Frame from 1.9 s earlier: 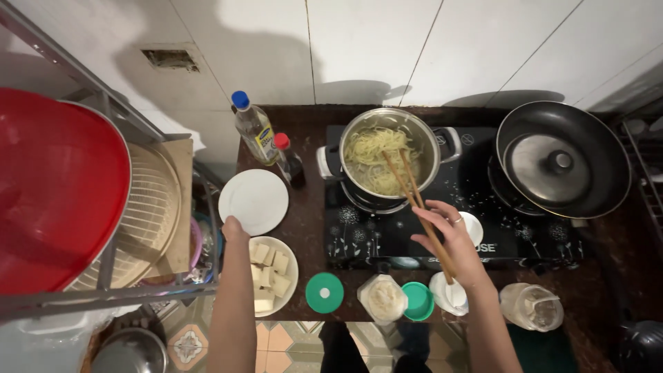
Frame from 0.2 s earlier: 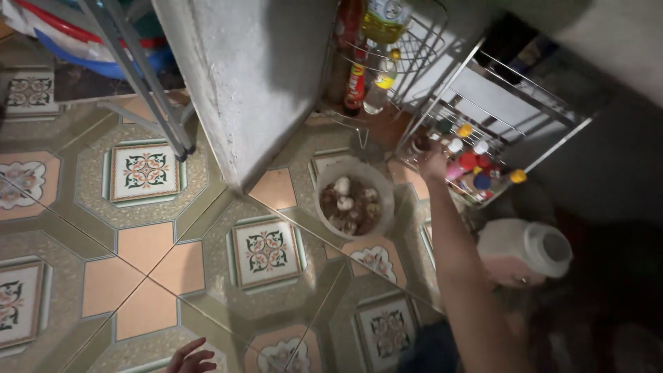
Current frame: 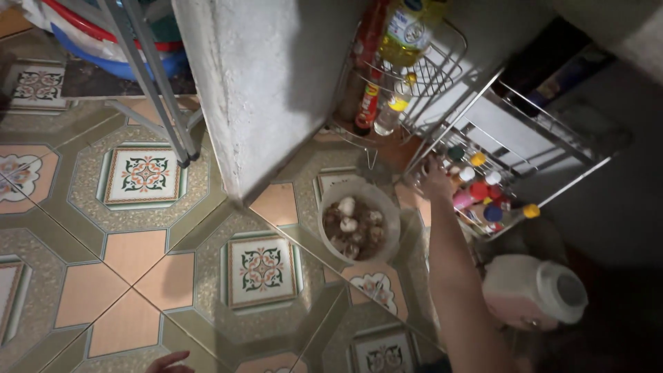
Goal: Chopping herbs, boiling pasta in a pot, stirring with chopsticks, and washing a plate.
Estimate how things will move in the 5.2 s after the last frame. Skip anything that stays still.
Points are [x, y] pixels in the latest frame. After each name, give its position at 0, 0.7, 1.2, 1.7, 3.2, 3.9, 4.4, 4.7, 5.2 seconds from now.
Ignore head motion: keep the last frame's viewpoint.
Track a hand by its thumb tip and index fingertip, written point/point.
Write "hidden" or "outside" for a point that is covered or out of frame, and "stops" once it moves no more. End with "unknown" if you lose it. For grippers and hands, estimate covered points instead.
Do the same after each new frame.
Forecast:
small spice jar with brown lid: [426, 171] [478, 174] [325, 28] hidden hidden hidden hidden hidden hidden
right hand: [422, 175]/[434, 152] [458, 179]/[491, 158] unknown

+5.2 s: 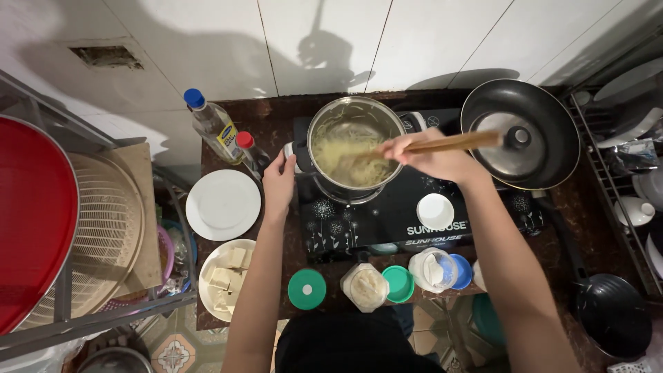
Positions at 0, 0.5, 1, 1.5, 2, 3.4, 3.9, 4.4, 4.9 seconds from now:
wooden chopsticks: [425, 147] [459, 132] [478, 146] [480, 149] [477, 147] [476, 144] [485, 154] [417, 127] [426, 126]
black stove knob: [360, 254] [360, 254] [358, 257] [358, 260] [359, 258] [358, 250] [346, 239] [358, 255] [358, 255]
left hand: [293, 156]/[289, 146] [294, 174]/[279, 170] [364, 260]/[351, 268] [362, 259]/[357, 272] [369, 263]/[357, 270] [367, 249]/[347, 246] [351, 235]/[343, 239] [332, 236]/[323, 245] [287, 170]/[280, 161]
right hand: [392, 162]/[400, 167] [411, 150]/[426, 156] [428, 154]/[441, 162] [431, 156]/[445, 166] [432, 157]/[443, 165] [463, 145]/[469, 155] [482, 154]/[486, 161] [406, 134]/[407, 141] [392, 143]/[400, 149]

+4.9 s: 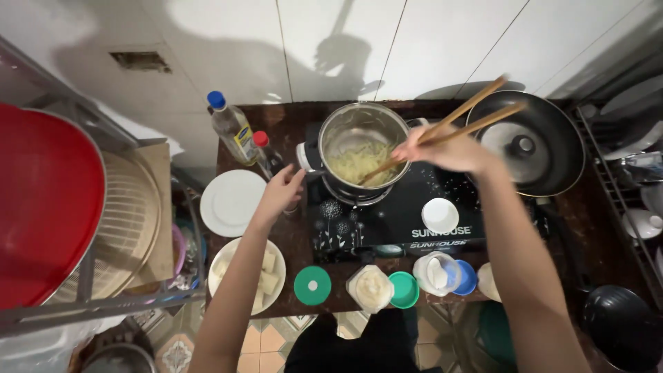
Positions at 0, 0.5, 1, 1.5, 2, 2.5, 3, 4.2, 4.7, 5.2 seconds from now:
wooden chopsticks: [440, 132] [424, 132] [430, 164] [461, 171] [419, 175] [431, 179] [430, 184] [459, 169] [487, 178] [535, 232]
left hand: [301, 173]/[294, 165] [303, 146]/[309, 149] stops
right hand: [406, 148]/[414, 153] [408, 141]/[409, 146] [404, 165]/[410, 172] [414, 177]/[420, 183] [401, 170]/[401, 173] [401, 181]/[405, 187] [407, 172]/[409, 179] [422, 167]/[425, 175] [451, 169]/[451, 176] [588, 228]/[608, 240]

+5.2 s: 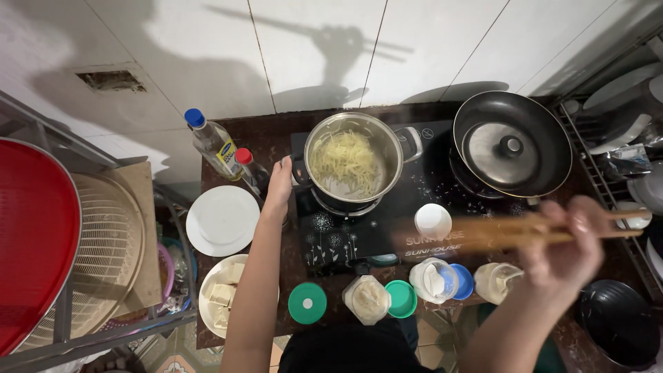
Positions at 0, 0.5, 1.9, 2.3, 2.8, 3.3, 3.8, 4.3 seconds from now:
wooden chopsticks: [523, 230] [643, 283] [421, 180] [434, 188] [410, 179] [422, 174] [424, 194] [414, 176]
right hand: [575, 223]/[595, 235] outside [393, 169]/[396, 177] [395, 182]/[399, 192] [395, 165]/[391, 163] [391, 176]/[397, 182] [382, 193]/[393, 203] [386, 164]/[389, 172]

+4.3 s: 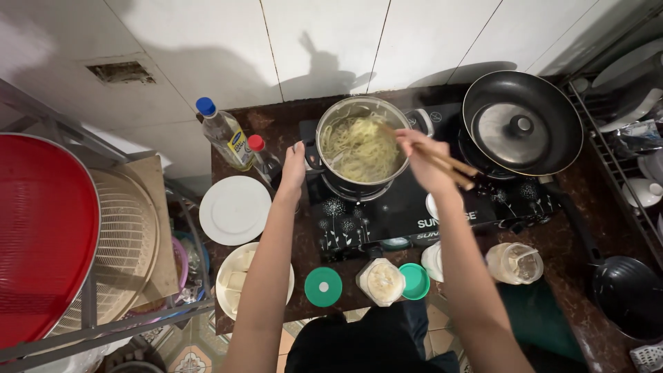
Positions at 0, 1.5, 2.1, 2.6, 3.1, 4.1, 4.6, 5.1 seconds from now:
wooden chopsticks: [430, 155] [471, 141] [415, 158] [456, 156] [434, 162] [428, 206] [442, 184] hidden
left hand: [299, 142]/[306, 144] [301, 142]/[310, 145] [299, 142]/[307, 145] [299, 142]/[307, 145] [299, 142]/[306, 144] [416, 224]/[414, 198] [416, 171]/[402, 159] unknown
right hand: [402, 144]/[405, 153] [426, 136]/[426, 144] [386, 149]/[384, 154] [411, 155]/[418, 165] [414, 150]/[413, 153] [396, 201]/[392, 177] [541, 313]/[558, 286] outside

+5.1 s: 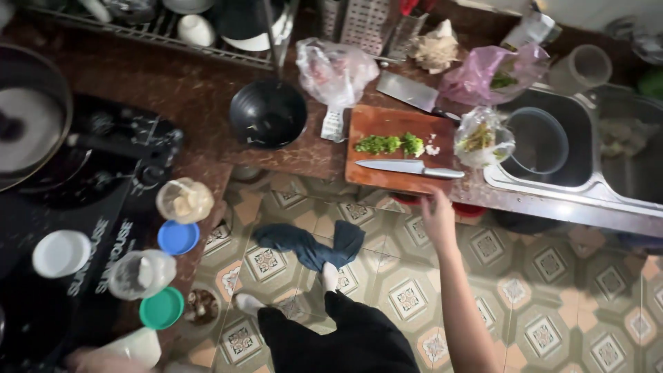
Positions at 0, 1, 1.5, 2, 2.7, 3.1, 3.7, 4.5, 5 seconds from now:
handful of chopped green herbs: [387, 144] [406, 145] [404, 144] [365, 133] outside outside outside hidden hidden
right hand: [419, 202]/[422, 186] [397, 154]/[398, 140] [401, 143]/[399, 142] [358, 140]/[351, 140] outside outside outside outside outside

